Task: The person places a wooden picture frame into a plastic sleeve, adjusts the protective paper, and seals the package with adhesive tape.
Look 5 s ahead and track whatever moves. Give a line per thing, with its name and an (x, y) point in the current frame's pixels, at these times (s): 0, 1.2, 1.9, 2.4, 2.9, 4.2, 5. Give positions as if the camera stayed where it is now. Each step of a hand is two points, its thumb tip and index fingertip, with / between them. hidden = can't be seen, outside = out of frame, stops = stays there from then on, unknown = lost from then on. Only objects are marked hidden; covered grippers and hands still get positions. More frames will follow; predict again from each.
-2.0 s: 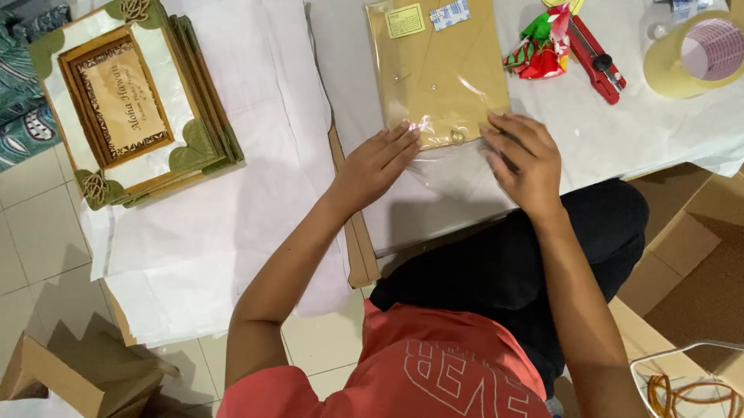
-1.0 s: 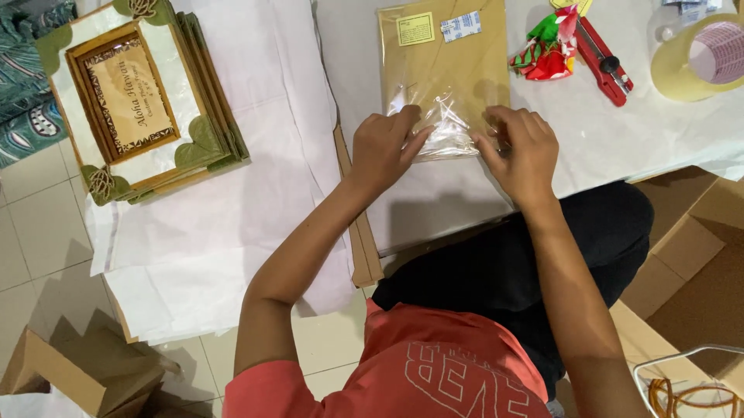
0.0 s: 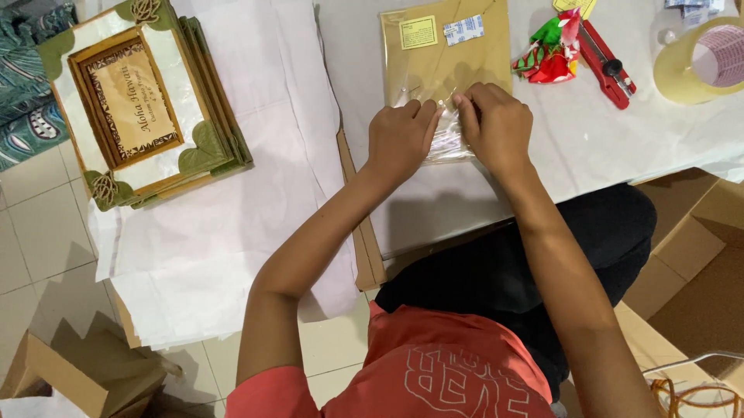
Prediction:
left hand: (438, 114)/(428, 119) (439, 108)/(427, 110) (449, 132)/(456, 124) (454, 131)/(454, 127) (450, 126)/(458, 120) (448, 121)/(453, 113) (448, 121)/(454, 111)
right hand: (458, 94)/(467, 109) (457, 111)/(458, 102) (470, 96)/(467, 89) unknown

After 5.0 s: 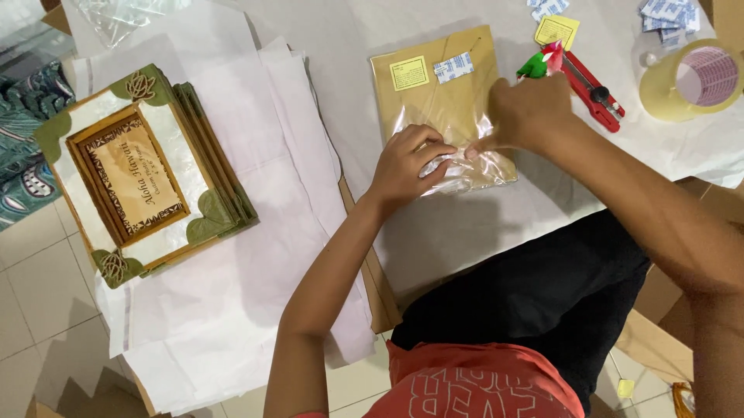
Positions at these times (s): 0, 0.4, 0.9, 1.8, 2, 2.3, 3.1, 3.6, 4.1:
plastic-wrapped picture frame: (442, 111) (441, 112) (442, 112) (421, 55) (366, 48) (399, 64) stops
left hand: (448, 159)/(453, 150) (448, 160)/(451, 153) (446, 157)/(449, 152) (418, 152)/(409, 110) (303, 109)/(312, 84) (298, 81)/(329, 93) (322, 96)/(325, 85) (321, 95)/(323, 85) (319, 95)/(331, 83)
right hand: (461, 161)/(511, 120) (486, 146)/(515, 128) (490, 129)/(506, 124) (537, 124)/(521, 110) (533, 124)/(519, 114) (539, 119)/(513, 115) (492, 113)/(498, 86) (408, 101)/(404, 61) (479, 82)/(501, 44)

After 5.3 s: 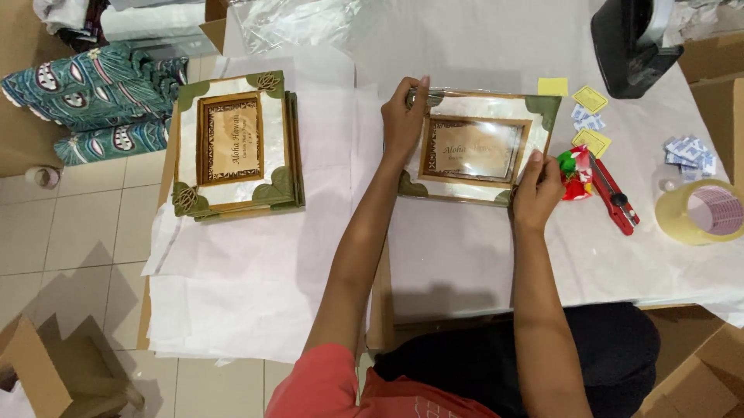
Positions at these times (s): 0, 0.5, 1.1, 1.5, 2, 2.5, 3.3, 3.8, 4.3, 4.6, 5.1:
plastic-wrapped picture frame: (477, 147) (473, 149) (476, 147) (474, 147) (469, 140) (463, 138) (484, 71) (544, 32) (537, 34) (523, 26) (523, 26)
left hand: (426, 80)/(426, 100) (398, 78)/(423, 91) (446, 144)/(415, 132) (401, 130)/(414, 147) (396, 126)/(394, 125) (391, 125)/(389, 123) (374, 114)/(410, 124) (383, 118)/(415, 131) (386, 119)/(418, 132) (389, 117)/(419, 132) (417, 130)/(421, 130)
right hand: (540, 154)/(530, 173) (538, 154)/(528, 170) (538, 153)/(530, 161) (538, 154)/(528, 162) (452, 186)/(454, 152) (505, 165)/(528, 136) (549, 103)/(555, 91) (534, 77)/(538, 78) (522, 72)/(547, 79) (498, 88)/(544, 71) (431, 175)/(432, 151)

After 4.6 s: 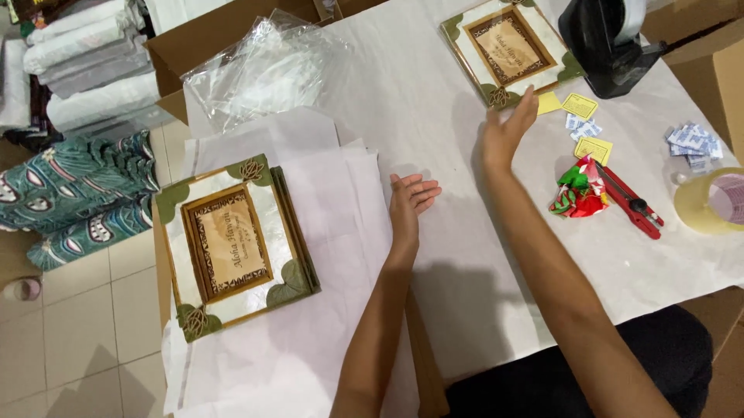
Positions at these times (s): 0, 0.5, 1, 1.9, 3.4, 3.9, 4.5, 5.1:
wooden picture frame with green corners: (230, 244) (230, 244) (230, 244) (230, 244) (230, 244) (230, 244) (200, 260) (223, 260)
clear plastic sleeve with barcode: hidden hidden hidden (271, 61) (467, 195) (460, 190) (457, 197) (458, 198)
left hand: (390, 174)/(422, 177) (423, 182)/(424, 177) (341, 109)/(292, 69) (271, 98)/(278, 102) (458, 237)/(410, 191) (432, 240)/(423, 214) (432, 252)/(418, 219) (448, 259)/(411, 214)
right hand: (489, 111)/(533, 86) (448, 223)/(442, 197) (454, 230)/(450, 202) (452, 228)/(450, 205) (504, 243)/(530, 208) (512, 236)/(537, 211) (264, 309)/(282, 292) (294, 287)/(299, 289)

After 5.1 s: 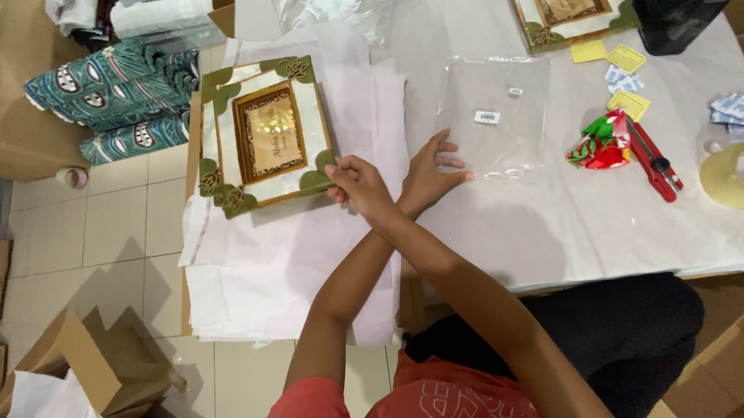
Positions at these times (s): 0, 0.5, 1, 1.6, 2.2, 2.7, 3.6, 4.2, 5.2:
wooden picture frame with green corners: (270, 134) (433, 155) (504, 169) (510, 169) (621, 167) (665, 193) (524, 199) (515, 207) (510, 230)
clear plastic sleeve with barcode: (494, 118) (517, 98) (503, 75) (501, 73) (494, 115) (500, 114) (496, 97) (507, 93) (491, 93)
left hand: (472, 176)/(445, 133) (432, 144)/(456, 130) (464, 163)/(451, 126) (465, 167)/(455, 127) (466, 163)/(451, 128) (475, 153)/(456, 124) (462, 139)/(451, 117) (451, 126)/(457, 107) (469, 147)/(440, 109)
right hand: (327, 169)/(330, 176) (501, 223)/(497, 220) (555, 233)/(538, 240) (494, 214)/(482, 183) (639, 220)/(653, 215) (706, 256)/(709, 231) (582, 251)/(587, 239) (576, 218)/(570, 216) (567, 229)/(572, 208)

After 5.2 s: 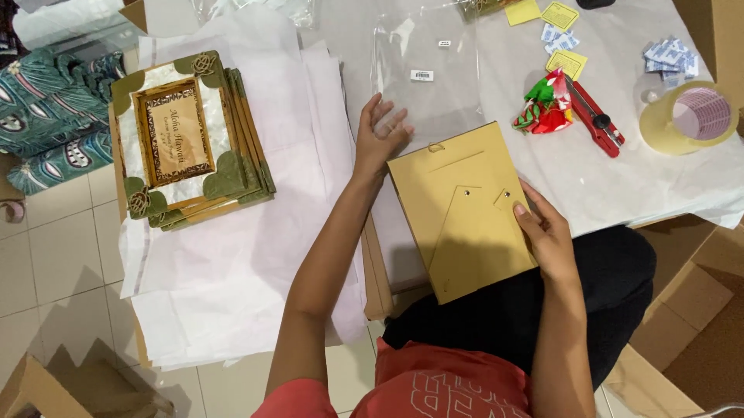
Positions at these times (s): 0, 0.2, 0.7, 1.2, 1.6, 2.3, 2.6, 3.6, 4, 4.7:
wooden picture frame with green corners: (463, 210) (462, 213) (462, 214) (464, 221) (460, 213) (463, 193) (466, 187) (468, 178) (467, 176) (457, 173)
clear plastic sleeve with barcode: (425, 72) (426, 73) (424, 76) (429, 71) (430, 73) (424, 64) (422, 62) (415, 57) (420, 53) (423, 52)
left hand: (412, 131)/(377, 94) (407, 142)/(381, 91) (411, 128)/(404, 107) (414, 124)/(407, 104) (416, 128)/(407, 104) (410, 120)/(399, 98) (404, 114)/(395, 95) (390, 115)/(399, 92) (401, 123)/(410, 94) (398, 113)/(370, 94)
right hand: (515, 204)/(518, 181) (514, 204)/(516, 182) (512, 205)/(514, 183) (505, 198)/(502, 174) (500, 189)/(497, 166) (510, 180)/(509, 158) (514, 176)/(514, 155) (520, 172)/(520, 155) (518, 171)/(519, 156) (511, 177)/(515, 153)

